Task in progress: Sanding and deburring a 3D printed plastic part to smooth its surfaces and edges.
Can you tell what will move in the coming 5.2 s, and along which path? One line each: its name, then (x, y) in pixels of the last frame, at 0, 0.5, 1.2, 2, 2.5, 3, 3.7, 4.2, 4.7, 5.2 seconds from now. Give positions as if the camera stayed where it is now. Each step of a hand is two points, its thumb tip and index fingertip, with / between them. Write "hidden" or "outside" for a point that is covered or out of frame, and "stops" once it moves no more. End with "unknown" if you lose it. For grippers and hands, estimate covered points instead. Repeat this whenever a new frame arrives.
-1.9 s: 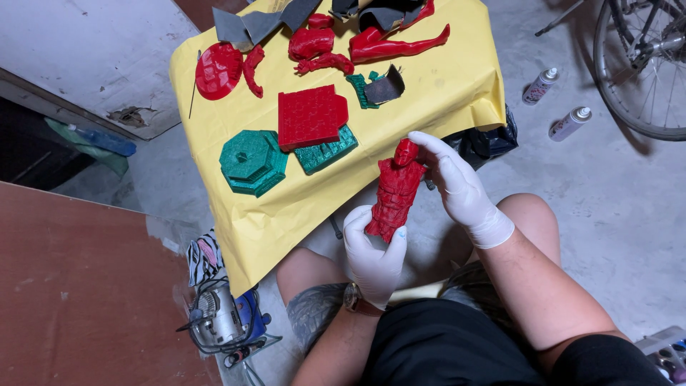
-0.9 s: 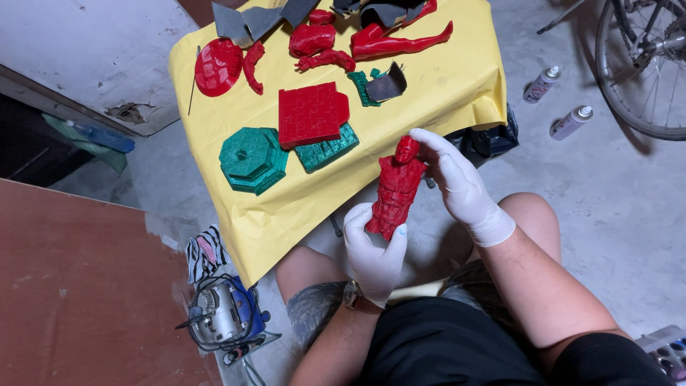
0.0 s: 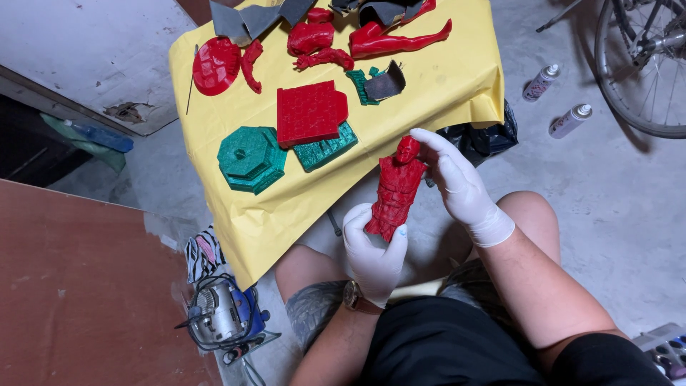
red figure torso: (399, 182) (398, 181) (385, 155) (255, 83) (248, 104) (253, 107) stops
red figure hip piece: (385, 221) (385, 224) (354, 206) (224, 111) (216, 122) stops
red figure head: (407, 148) (410, 144) (404, 119) (245, 39) (213, 83) (218, 106) stops
red figure arm: (250, 64) (250, 64) (250, 64) (250, 64) (250, 64) (250, 64) (252, 55) (291, 218) (344, 233) (364, 246)
small dark sandpaper piece: (385, 83) (385, 83) (385, 83) (385, 83) (385, 83) (385, 83) (385, 83) (385, 83) (385, 83) (418, 166)
left hand: (401, 223)/(370, 210) (404, 226)/(370, 213) (371, 216)/(335, 192) (229, 115)/(214, 97) (211, 130)/(204, 112) (208, 171)/(202, 153) (222, 276)/(219, 259) (296, 233)/(286, 198) (348, 238)/(356, 233) (360, 246)/(376, 243)
right hand: (447, 158)/(417, 132) (441, 155)/(418, 127) (394, 159)/(418, 100) (245, 78)/(238, 14) (240, 99)/(204, 74) (248, 59)/(225, 48) (252, 45)/(244, 38) (290, 230)/(319, 222) (392, 88)/(414, 61) (447, 151)/(448, 140)

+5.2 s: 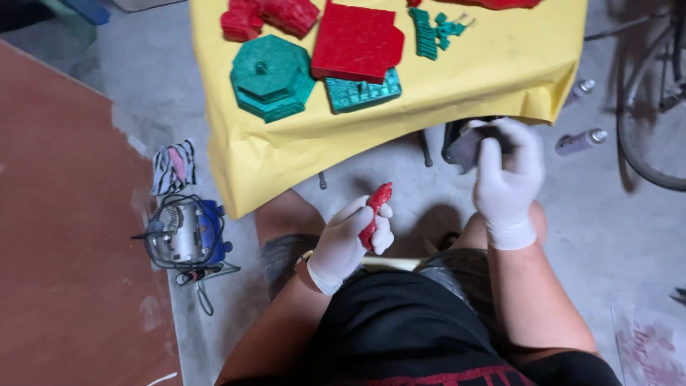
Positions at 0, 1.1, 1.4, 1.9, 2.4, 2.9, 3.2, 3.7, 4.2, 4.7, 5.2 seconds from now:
red figure arm: (373, 213) (392, 220) (394, 218) (402, 202) (400, 201) (400, 207) (404, 205) (394, 222) (390, 216) (389, 225) (391, 225)
small dark sandpaper piece: (472, 147) (408, 190) (406, 179) (411, 183) (408, 184) (410, 190) (417, 196) (421, 173) (437, 172) (416, 177) (431, 195)
left hand: (372, 213)/(389, 214) (393, 206)/(404, 219) (395, 205)/(406, 218) (398, 206)/(408, 217) (394, 206)/(407, 214) (400, 212)/(397, 210) (403, 215)/(397, 213) (395, 205)/(399, 231) (392, 202)/(398, 219) (392, 207)/(395, 220) (394, 210)/(402, 222)
right hand: (502, 139)/(511, 126) (418, 207)/(408, 189) (417, 203)/(404, 187) (423, 205)/(414, 186) (416, 201)/(411, 184) (418, 206)/(411, 192) (429, 198)/(419, 183) (422, 213)/(409, 193) (451, 180)/(444, 160) (426, 213)/(414, 192) (440, 193)/(430, 181)

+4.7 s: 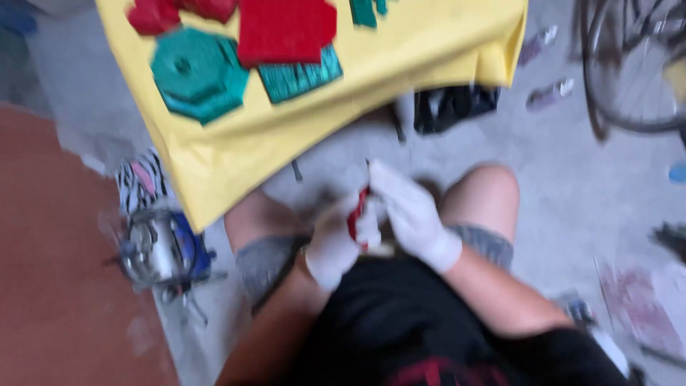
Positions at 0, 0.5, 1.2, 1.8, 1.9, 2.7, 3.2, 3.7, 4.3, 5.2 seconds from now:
red figure arm: (357, 216) (358, 216) (362, 212) (366, 201) (372, 201) (385, 207) (381, 204) (376, 205) (364, 212) (374, 224)
small dark sandpaper piece: (370, 165) (389, 181) (392, 173) (397, 174) (400, 171) (391, 185) (393, 179) (385, 166) (411, 163) (378, 176)
left hand: (358, 197)/(361, 210) (359, 199)/(368, 211) (361, 199)/(372, 210) (367, 200)/(371, 207) (375, 208)/(372, 207) (390, 217)/(380, 211) (383, 214)/(377, 208) (372, 205)/(388, 215) (367, 189)/(384, 204) (371, 196)/(381, 211)
right hand: (387, 200)/(373, 180) (401, 176)/(389, 166) (407, 174)/(393, 165) (415, 175)/(405, 161) (422, 171)/(410, 157) (409, 196)/(398, 178) (417, 188)/(403, 170) (406, 202)/(390, 180) (431, 161)/(424, 145) (398, 201)/(384, 182)

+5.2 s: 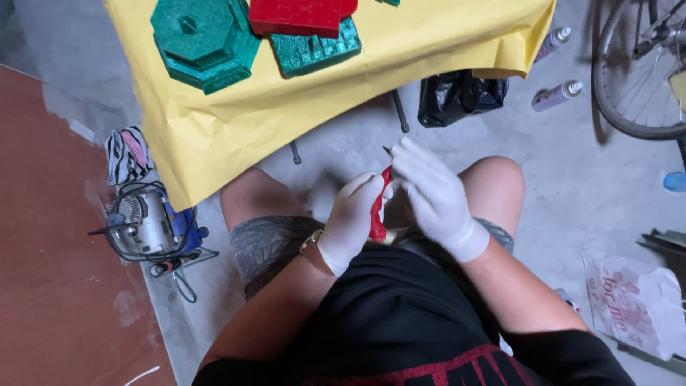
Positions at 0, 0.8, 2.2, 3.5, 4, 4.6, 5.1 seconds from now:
red figure arm: (378, 205) (386, 173) (376, 210) stops
small dark sandpaper piece: (389, 153) (386, 158) (398, 147) (417, 151) (410, 151) (416, 156) (411, 148)
left hand: (377, 175)/(386, 192) (382, 175)/(385, 190) (382, 168)/(386, 179) (386, 189)/(391, 192) (386, 197)/(389, 197) (390, 186)/(385, 195) (388, 187)/(388, 192)
right hand: (408, 181)/(395, 161) (406, 170)/(394, 149) (408, 198)/(386, 174) (421, 208)/(399, 178) (420, 203)/(394, 178) (412, 204)/(399, 181) (415, 187)/(393, 166)

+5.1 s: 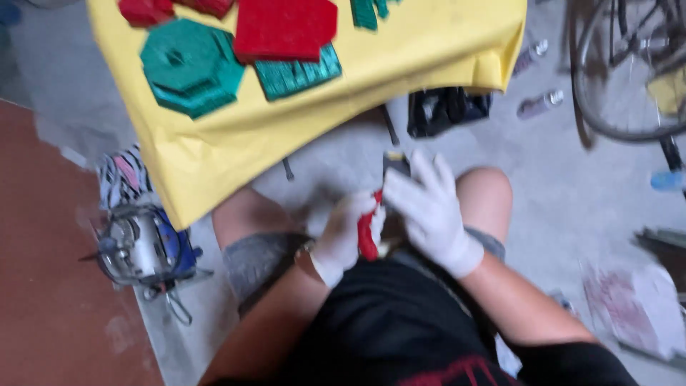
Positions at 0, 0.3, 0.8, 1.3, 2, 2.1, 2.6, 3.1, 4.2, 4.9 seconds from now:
red figure arm: (367, 226) (374, 231) (380, 220) (366, 212) (358, 213) (355, 214) (355, 215) (353, 220) (366, 226) (366, 230)
small dark sandpaper piece: (396, 167) (402, 172) (394, 178) (414, 156) (394, 162) (416, 163) (395, 167) (427, 198) (447, 209) (407, 224)
left hand: (377, 205)/(378, 209) (383, 209)/(386, 217) (385, 207)/(383, 221) (385, 208)/(385, 220) (368, 197)/(369, 208) (361, 197)/(366, 210) (368, 199)/(366, 212) (356, 201)/(364, 215) (373, 210)/(373, 219) (373, 218)/(380, 220)
right hand: (402, 204)/(380, 185) (411, 196)/(394, 178) (415, 199)/(401, 177) (431, 161)/(422, 141) (416, 189)/(401, 164) (428, 192)/(416, 161) (416, 197)/(408, 170) (437, 179)/(439, 168) (465, 184)/(472, 180) (413, 205)/(415, 198)

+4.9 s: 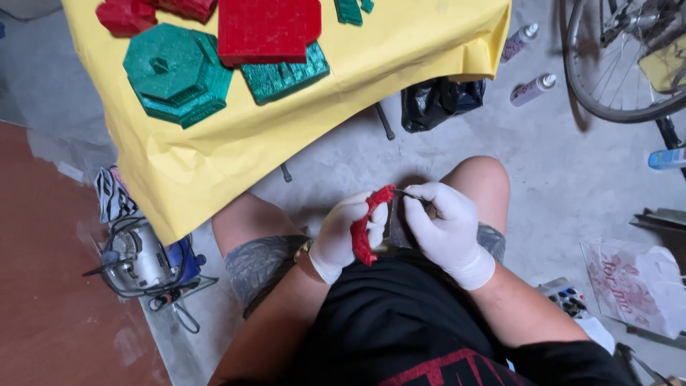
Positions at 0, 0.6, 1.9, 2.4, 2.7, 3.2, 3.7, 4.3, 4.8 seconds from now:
red figure arm: (362, 223) (373, 206) (383, 206) (376, 201) (374, 202) (373, 188) (387, 194) (368, 200) (373, 204)
small dark sandpaper piece: (402, 214) (404, 214) (400, 198) (403, 209) (411, 193) (411, 200) (425, 200) (402, 190) (409, 185)
left hand: (369, 211)/(376, 212) (372, 208)/(366, 223) (376, 187)/(384, 174) (372, 183)/(376, 171) (368, 186)/(374, 173) (365, 189)/(374, 170) (367, 200)/(387, 178) (365, 187)/(371, 171) (375, 200)/(372, 186)
right hand: (407, 195)/(408, 188) (401, 194)/(398, 193) (396, 174)/(398, 175) (390, 195)/(392, 190) (407, 169)/(408, 169) (404, 178)/(401, 177) (410, 181)/(407, 182) (400, 181)/(400, 174) (415, 168)/(419, 161)

